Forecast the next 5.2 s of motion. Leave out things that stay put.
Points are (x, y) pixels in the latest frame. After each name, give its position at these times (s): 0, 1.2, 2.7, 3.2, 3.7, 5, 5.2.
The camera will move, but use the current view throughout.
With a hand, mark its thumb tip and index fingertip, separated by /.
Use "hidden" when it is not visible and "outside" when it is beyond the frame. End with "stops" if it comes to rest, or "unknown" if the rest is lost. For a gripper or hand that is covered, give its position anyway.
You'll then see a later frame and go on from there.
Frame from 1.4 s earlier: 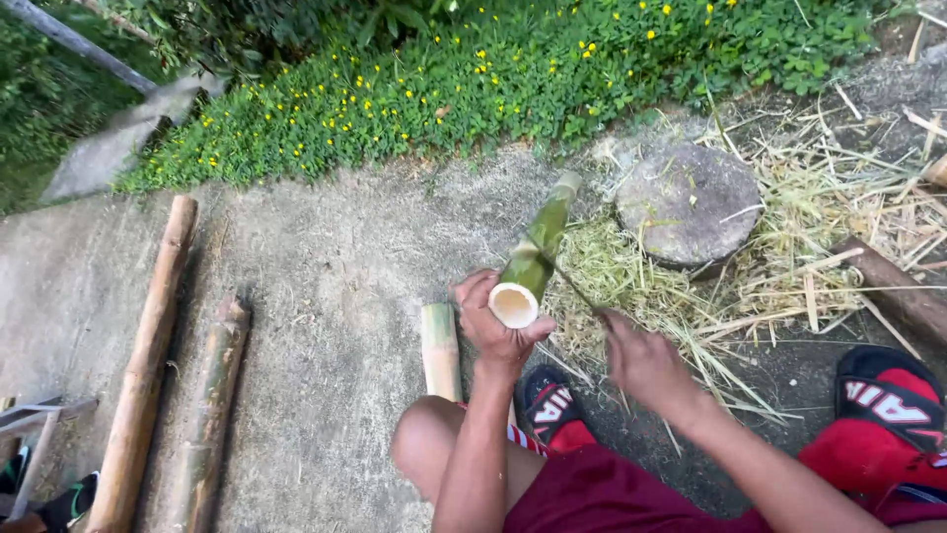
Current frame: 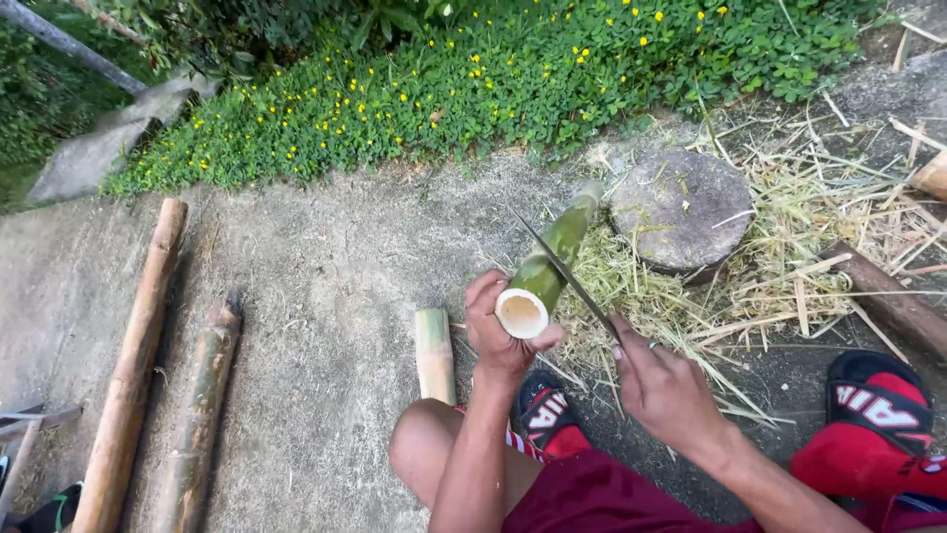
long knife: (571, 281) (578, 309) (623, 279) (586, 312) (563, 316) (568, 325) (618, 282)
left hand: (570, 339)/(500, 288) (576, 342)/(509, 286) (568, 338)/(502, 286) (554, 325)/(500, 283) stops
right hand: (624, 359)/(620, 315) (622, 373)/(616, 338) (659, 340)/(656, 319) (620, 377)/(615, 340) (616, 377)/(614, 352) (629, 373)/(625, 339) (660, 349)/(658, 329)

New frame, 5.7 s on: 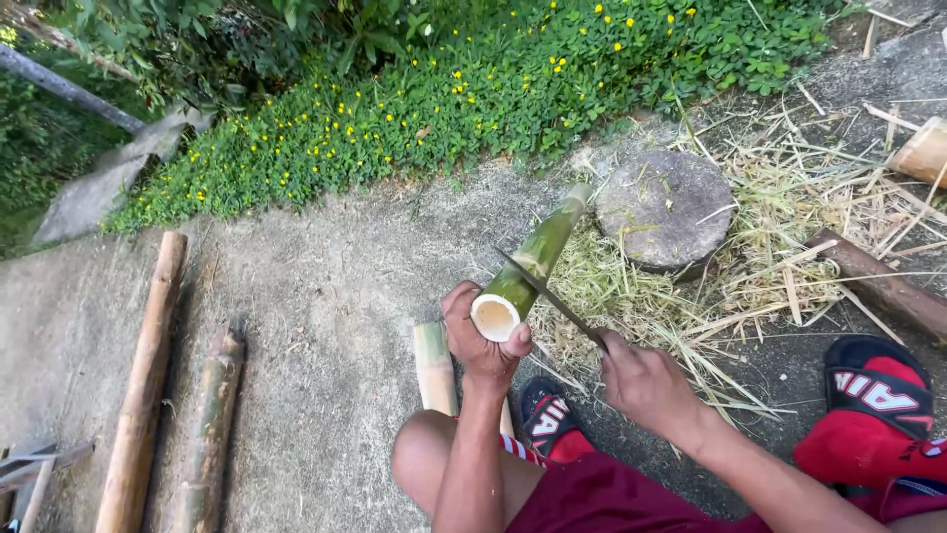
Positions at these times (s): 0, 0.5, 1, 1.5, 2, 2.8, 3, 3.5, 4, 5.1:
long knife: (556, 302) (563, 326) (560, 296) (546, 323) (559, 292) (551, 295) (563, 283) (547, 319) (563, 322) (565, 283)

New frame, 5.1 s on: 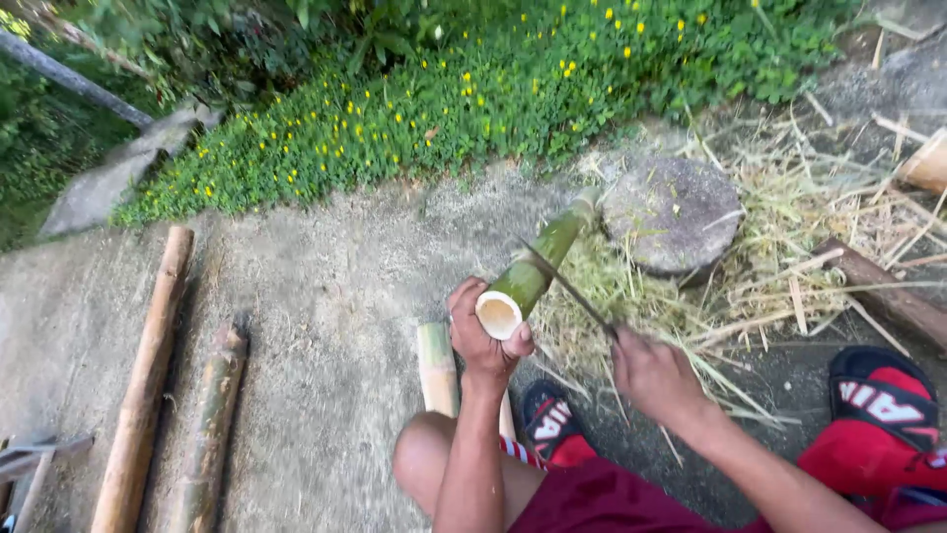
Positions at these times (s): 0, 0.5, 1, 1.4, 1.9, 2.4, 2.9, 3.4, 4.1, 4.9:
long knife: (571, 289) (565, 319) (562, 313) (575, 287) (561, 311) (558, 305) (558, 298) (575, 283) (554, 306) (560, 311)
left hand: (533, 326)/(480, 289) (531, 324)/(474, 290) (528, 322)/(472, 291) (524, 319)/(469, 293) (529, 319)/(472, 293) (510, 317)/(462, 283) (515, 321)/(464, 290) (516, 319)/(462, 289) (529, 318)/(473, 291) (530, 317)/(471, 291)
right hand: (615, 351)/(616, 335) (615, 351)/(609, 325) (607, 359)/(598, 325) (613, 350)/(607, 315) (607, 357)/(603, 322) (600, 361)/(593, 325) (602, 358)/(598, 326) (610, 346)/(605, 316) (605, 355)/(596, 325) (604, 348)/(594, 316)

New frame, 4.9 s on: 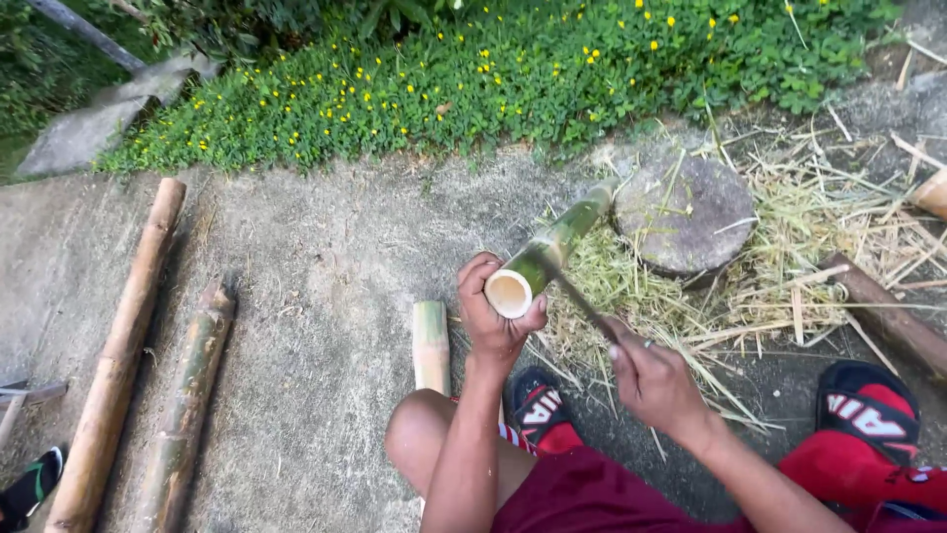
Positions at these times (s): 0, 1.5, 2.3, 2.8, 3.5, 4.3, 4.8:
long knife: (577, 296) (587, 286) (590, 287) (591, 289) (597, 291) (576, 302) (574, 303)
left hand: (549, 298)/(491, 266) (541, 289)/(494, 254) (548, 290)/(507, 253) (548, 293)/(507, 254) (552, 293)/(514, 253) (543, 291)/(500, 259) (548, 296)/(505, 266)
right hand: (618, 337)/(611, 305) (625, 354)/(619, 316) (627, 353)/(620, 318) (629, 357)/(623, 323) (633, 346)/(627, 314) (618, 359)/(614, 320) (619, 368)/(611, 330)

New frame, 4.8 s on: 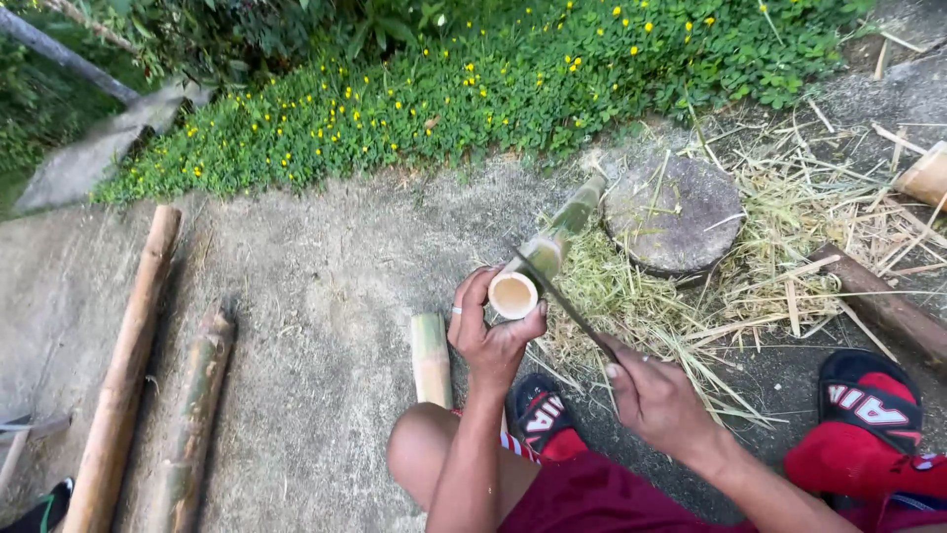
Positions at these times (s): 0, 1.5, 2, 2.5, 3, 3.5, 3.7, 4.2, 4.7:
long knife: (567, 306) (589, 275) (556, 306) (580, 284) (565, 303) (581, 300) (586, 281) (588, 272) (593, 265)
left hand: (539, 301)/(494, 272) (539, 293)/(487, 257) (548, 304)/(494, 267) (554, 304)/(498, 269) stops
right hand: (614, 368)/(604, 332) (623, 335)/(622, 307) (612, 370)/(610, 338) (624, 351)/(621, 328) (618, 370)/(612, 338) (621, 344)/(616, 322) (625, 345)/(620, 324) (627, 337)/(620, 319) (627, 331)/(622, 316)

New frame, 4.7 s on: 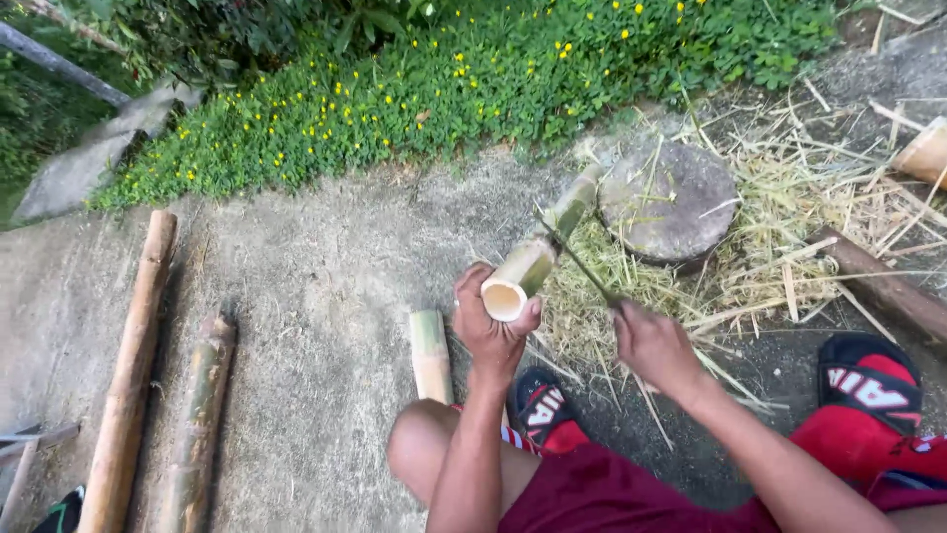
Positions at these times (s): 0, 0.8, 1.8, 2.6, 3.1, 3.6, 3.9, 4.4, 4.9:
hollow green bamboo tube: (543, 241) (539, 248) (547, 243) (551, 245) (544, 250) (549, 239) (550, 238) (538, 257) (529, 259)
long knife: (579, 264) (553, 296) (552, 305) (563, 308) (570, 286) (576, 273) (574, 265) (570, 284) (560, 304)
left hand: (542, 307)/(487, 278) (530, 304)/(478, 276) (548, 319)/(488, 275) (556, 323)/(494, 275) (550, 317)/(486, 270) (558, 326)/(496, 276) (561, 329)/(496, 278) (539, 324)/(476, 278) (518, 324)/(464, 282)
right hand: (615, 327)/(610, 313) (607, 357)/(605, 338) (606, 363)/(605, 342) (615, 354)/(618, 341) (617, 333)/(619, 321) (623, 332)/(622, 318) (627, 327)/(620, 313) (612, 333)/(611, 308) (599, 354)/(593, 316)

